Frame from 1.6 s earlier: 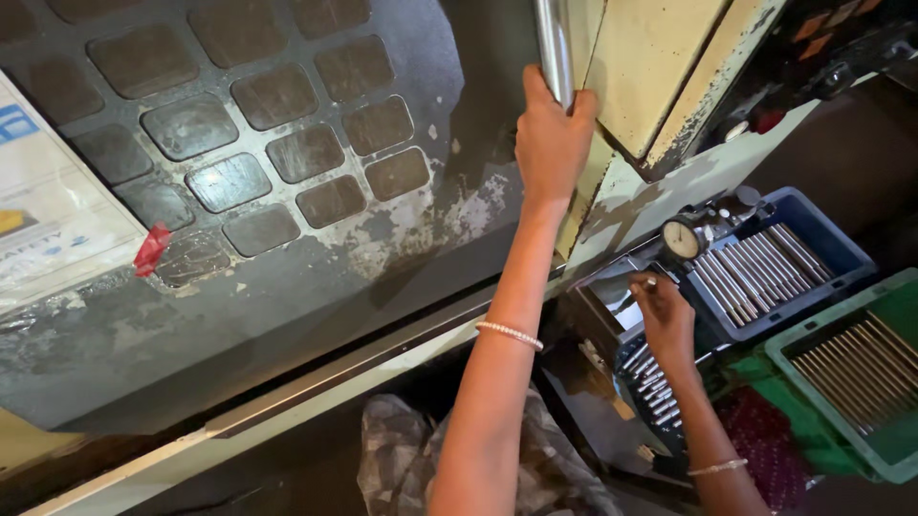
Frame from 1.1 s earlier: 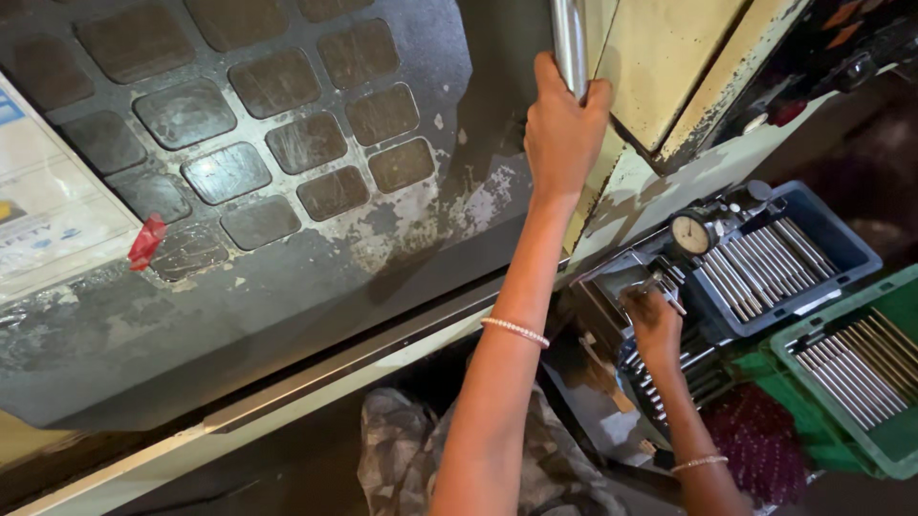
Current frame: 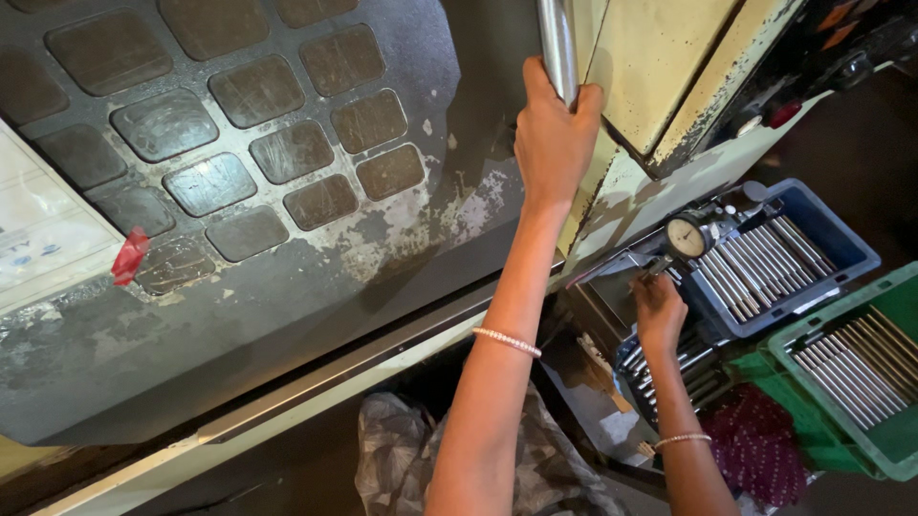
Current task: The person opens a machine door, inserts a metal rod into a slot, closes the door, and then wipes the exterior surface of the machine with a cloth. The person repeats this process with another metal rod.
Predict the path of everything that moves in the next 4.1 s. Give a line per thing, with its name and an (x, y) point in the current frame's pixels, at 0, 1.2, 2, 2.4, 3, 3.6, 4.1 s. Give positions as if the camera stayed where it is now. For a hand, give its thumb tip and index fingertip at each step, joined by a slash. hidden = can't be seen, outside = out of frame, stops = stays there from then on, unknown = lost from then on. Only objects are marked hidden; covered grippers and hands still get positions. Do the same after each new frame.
short steel rod: (654, 269) (642, 289) (652, 271) (654, 271) (658, 270) (587, 351) (471, 349)
left hand: (589, 87)/(555, 75) (583, 89)/(545, 69) (585, 94)/(547, 73) (586, 96)/(549, 78) (576, 97)/(538, 74) (558, 287)/(527, 262) (419, 334)/(436, 326)
right hand: (636, 282)/(642, 277) (617, 306)/(621, 294) (632, 282)/(639, 275) (633, 282)/(638, 277) (649, 276)/(666, 274) (595, 320)/(598, 312) (470, 360)/(474, 351)

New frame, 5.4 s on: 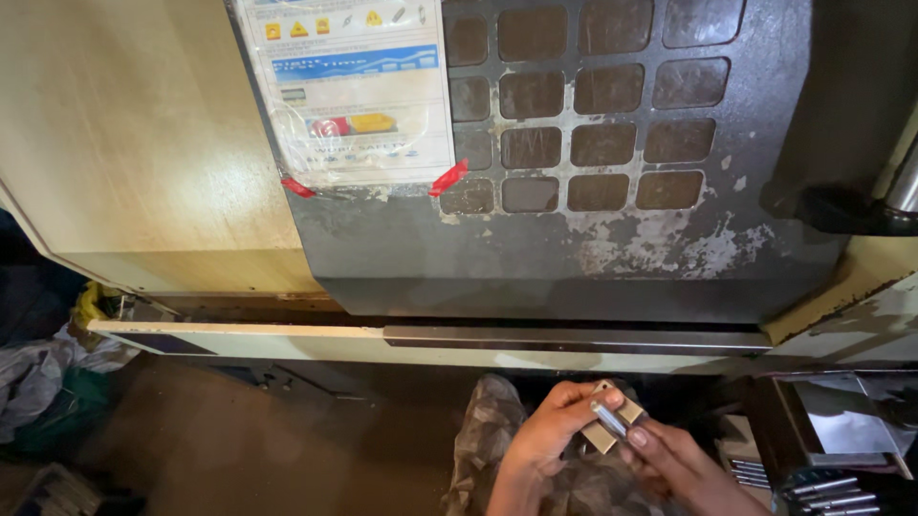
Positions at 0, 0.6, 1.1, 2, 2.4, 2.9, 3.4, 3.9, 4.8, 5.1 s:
short steel rod: (611, 421) (634, 454) (630, 488) (585, 480) (626, 408) (662, 390) (636, 433) (636, 393) (610, 410) (607, 413)
metal snap gauge with flat jaws: (611, 421) (629, 441) (629, 464) (542, 367) (567, 370) (550, 422) (560, 440) (572, 459) stops
metal gauge plate with keyhole notch: hidden hidden hidden (549, 416) (581, 419) (610, 399) (616, 418) (606, 402) (613, 415) (617, 421)
left hand: (610, 394)/(621, 413) (631, 422)/(635, 433) (631, 446)/(631, 459) (514, 362)/(544, 365) (541, 367)/(568, 357) (554, 375)/(557, 391) (604, 415)/(601, 402) (583, 375)/(601, 396) (593, 376)/(599, 409) (602, 381)/(616, 419)
right hand: (635, 433)/(624, 446) (615, 472)/(620, 457) (611, 498)/(611, 486) (566, 470)/(568, 423) (604, 417)/(599, 422) (645, 400)/(638, 405) (642, 415)/(625, 447) (662, 394)/(641, 384) (631, 441)/(629, 424) (636, 439)/(617, 440)

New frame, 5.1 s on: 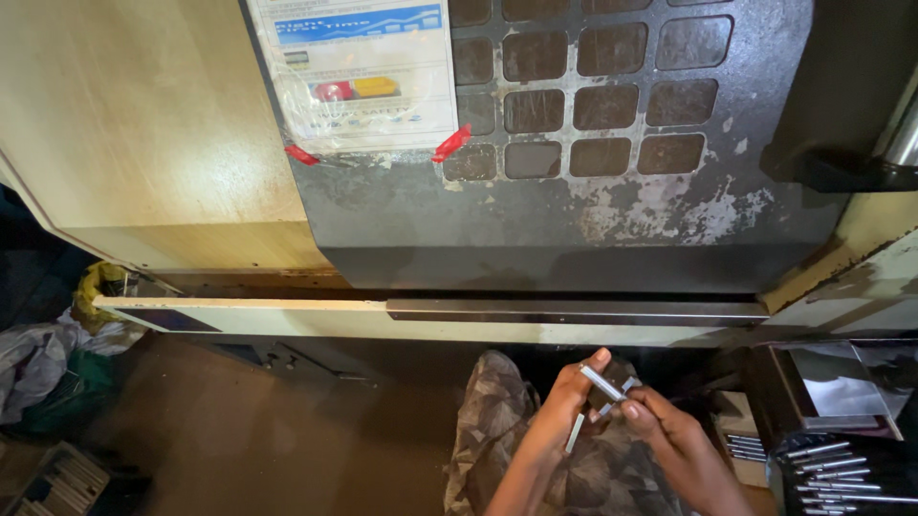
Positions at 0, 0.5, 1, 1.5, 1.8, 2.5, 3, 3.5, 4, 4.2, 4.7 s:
short steel rod: (605, 386) (620, 400) (647, 372) (606, 392) (602, 392) (760, 413) hidden hidden hidden hidden hidden
metal snap gauge with flat jaws: (575, 431) (584, 431) (568, 410) (564, 396) hidden hidden hidden hidden hidden hidden hidden
metal gauge plate with keyhole notch: (615, 391) (625, 389) (584, 377) (579, 392) hidden hidden hidden hidden hidden hidden hidden
left hand: (601, 354)/(614, 390) (608, 356)/(616, 386) (566, 351)/(580, 374) (559, 346)/(578, 356) (575, 357)/(585, 356) (635, 391)/(642, 372) (630, 398)/(637, 389) (639, 405)/(650, 399) (712, 459)/(720, 459) (710, 461)/(718, 464) (720, 469)/(727, 474)
right hand: (634, 409)/(615, 411) (612, 421)/(613, 406) (628, 378)/(637, 392) (596, 401)/(616, 398) (595, 403)/(611, 388) (762, 426)/(770, 420) (854, 394)/(870, 418) outside (916, 432)/outside (900, 437)/outside (883, 445)/outside

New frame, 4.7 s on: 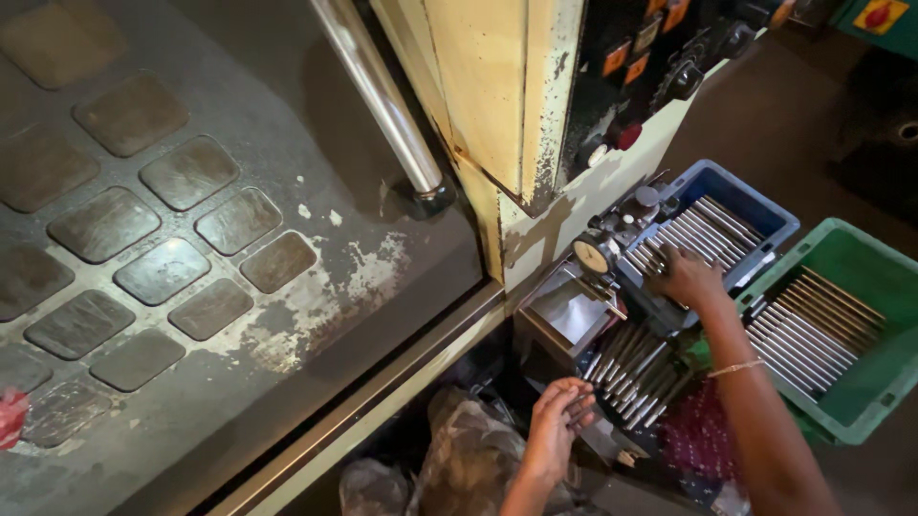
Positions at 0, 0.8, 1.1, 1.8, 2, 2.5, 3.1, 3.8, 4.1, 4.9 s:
left hand: (571, 389)/(578, 387) (529, 394)/(534, 390) (545, 392)/(550, 387) (551, 390)/(557, 387) (555, 391)/(561, 386) (565, 389)/(572, 384) (567, 391)/(574, 387) (561, 390)/(568, 385) (570, 391)/(578, 387) (553, 396)/(559, 393)
right hand: (641, 281)/(662, 234) (621, 258)/(628, 250) (632, 257)/(635, 233) (656, 248)/(676, 231) (675, 238)/(692, 232) (680, 251)/(675, 242) (691, 245)/(688, 231) (661, 227)/(659, 216) (647, 258)/(651, 252) (632, 258)/(635, 237)

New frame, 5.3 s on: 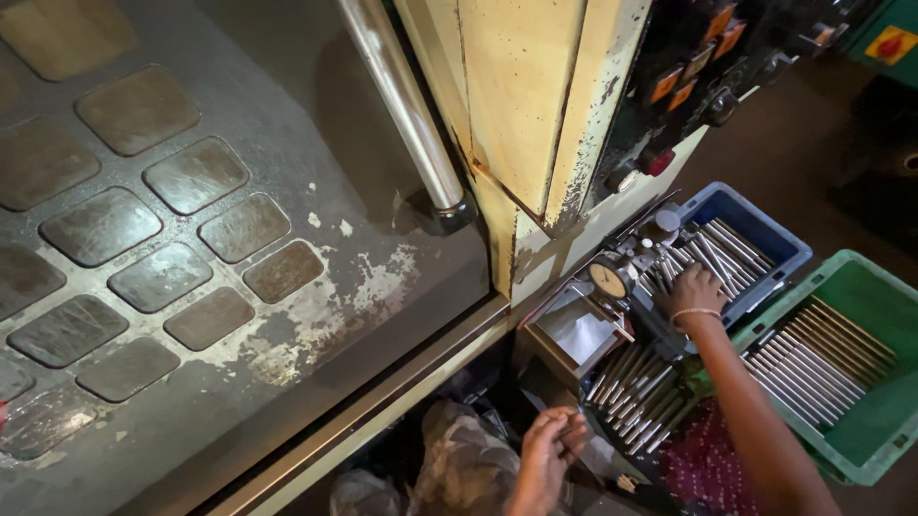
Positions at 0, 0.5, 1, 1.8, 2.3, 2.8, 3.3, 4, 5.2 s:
row of polished steel rods: (706, 268) (705, 267) (703, 267) (689, 278) (684, 277) (678, 278) stops
left hand: (561, 410)/(570, 406) (560, 407)/(566, 402) (559, 410)/(568, 405) (556, 415)/(561, 410) (567, 420)/(573, 417) (569, 422)/(575, 419) (563, 423)/(570, 420) (613, 379)/(619, 379) (641, 362)/(652, 315)
right hand: (646, 290)/(698, 261) (652, 288)/(699, 265) (656, 282)/(691, 265) (723, 241)/(732, 230) (701, 251)/(712, 237) (710, 233)/(709, 230) (737, 232)/(742, 230) (681, 246)/(700, 240) (720, 246)/(720, 232)

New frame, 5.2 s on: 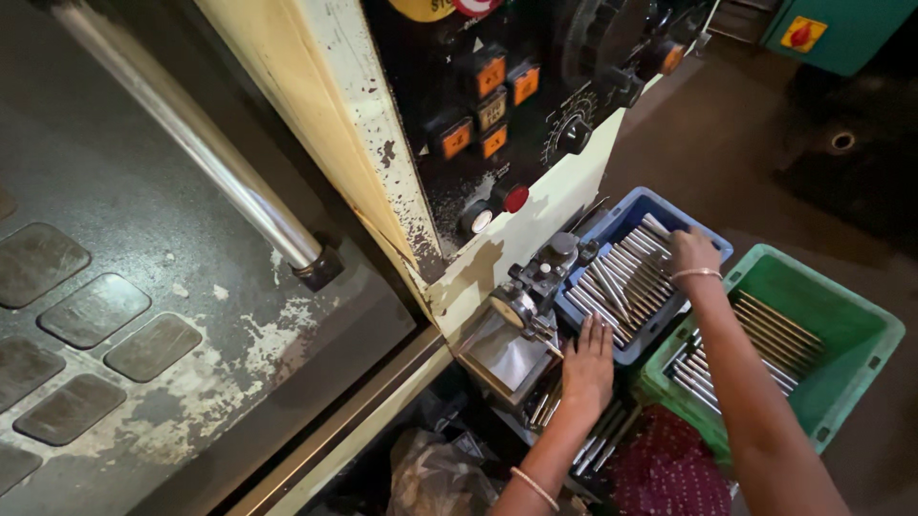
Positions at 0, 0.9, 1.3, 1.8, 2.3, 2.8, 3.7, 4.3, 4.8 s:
left hand: (603, 366)/(608, 318) (603, 388)/(604, 322) (608, 372)/(606, 311) (611, 371)/(610, 312) (610, 373)/(611, 308) (609, 372)/(611, 309) (577, 404)/(567, 377) (563, 372)/(558, 365) (594, 388)/(585, 390)
right hand: (664, 243)/(663, 230) (597, 298)/(579, 259) (585, 286)/(559, 258) (596, 285)/(593, 266) (593, 291)/(570, 269) (587, 276)/(565, 264) (606, 335)/(593, 314) (583, 385)/(596, 378) (601, 366)/(586, 386)

